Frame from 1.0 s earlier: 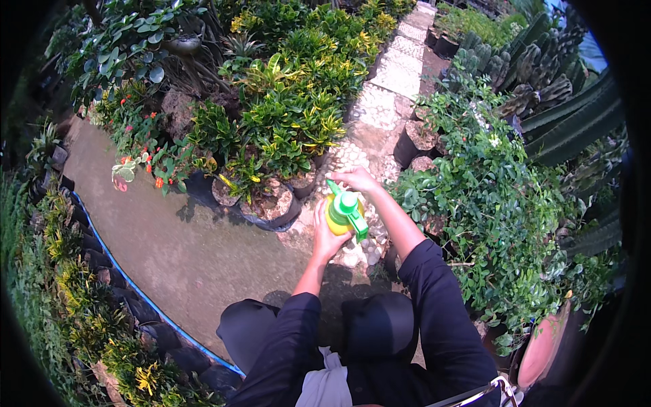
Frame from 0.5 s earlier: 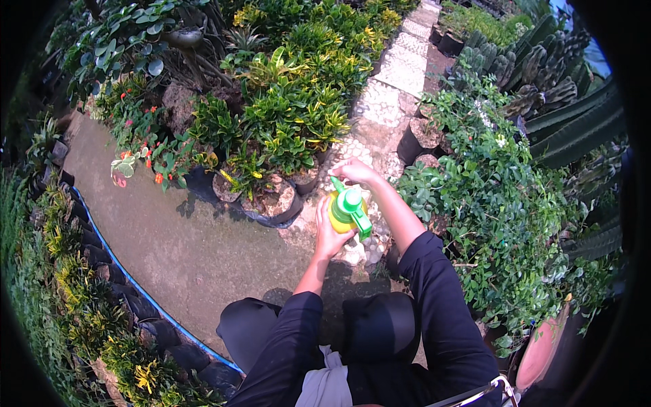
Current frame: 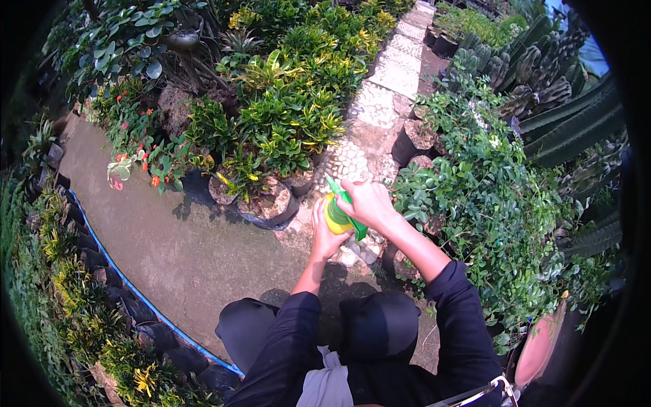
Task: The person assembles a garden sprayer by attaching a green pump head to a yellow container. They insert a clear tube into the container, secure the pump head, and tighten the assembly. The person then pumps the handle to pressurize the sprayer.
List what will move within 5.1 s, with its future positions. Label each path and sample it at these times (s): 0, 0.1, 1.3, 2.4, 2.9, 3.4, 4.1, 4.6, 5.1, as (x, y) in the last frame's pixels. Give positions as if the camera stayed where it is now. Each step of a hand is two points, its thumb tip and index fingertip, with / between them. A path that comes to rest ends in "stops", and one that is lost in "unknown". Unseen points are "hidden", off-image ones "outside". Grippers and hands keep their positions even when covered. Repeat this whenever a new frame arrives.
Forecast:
yellow garden sprayer with green pump head: (342, 213) (340, 212) (340, 213) (342, 211) (340, 214) (335, 218) (340, 224) stops
left hand: (353, 232)/(326, 199) (353, 231)/(324, 198) (354, 231)/(324, 200) (351, 232)/(323, 201) (339, 227)/(320, 206) (337, 216)/(351, 223) (337, 229)/(342, 247) (343, 239)/(344, 253) (342, 239)/(345, 253)
right hand: (339, 197)/(349, 189) (344, 184)/(355, 179) (343, 177)/(349, 178) (353, 215)/(352, 231) (357, 213)/(350, 224) (359, 231)/(357, 223) (338, 189)/(345, 190) (354, 187)/(353, 197) (352, 190)/(347, 191)

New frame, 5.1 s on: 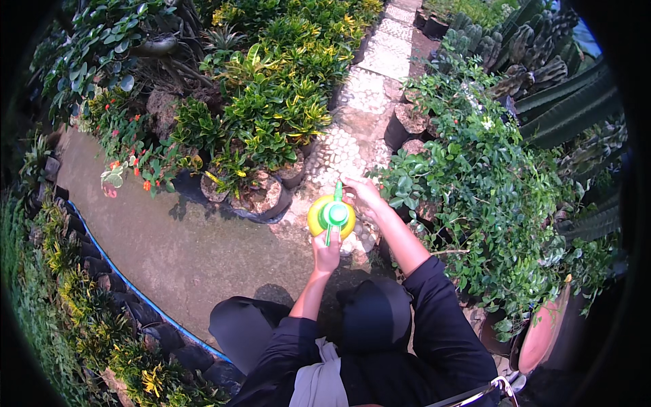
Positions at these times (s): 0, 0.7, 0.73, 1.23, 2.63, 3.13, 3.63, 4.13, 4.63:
right hand: (343, 178)/(338, 179) (341, 179)/(335, 181) (341, 178)/(335, 180) (339, 176)/(333, 179) (329, 204)/(337, 209) (325, 212)/(330, 213) (328, 205)/(335, 210) stops

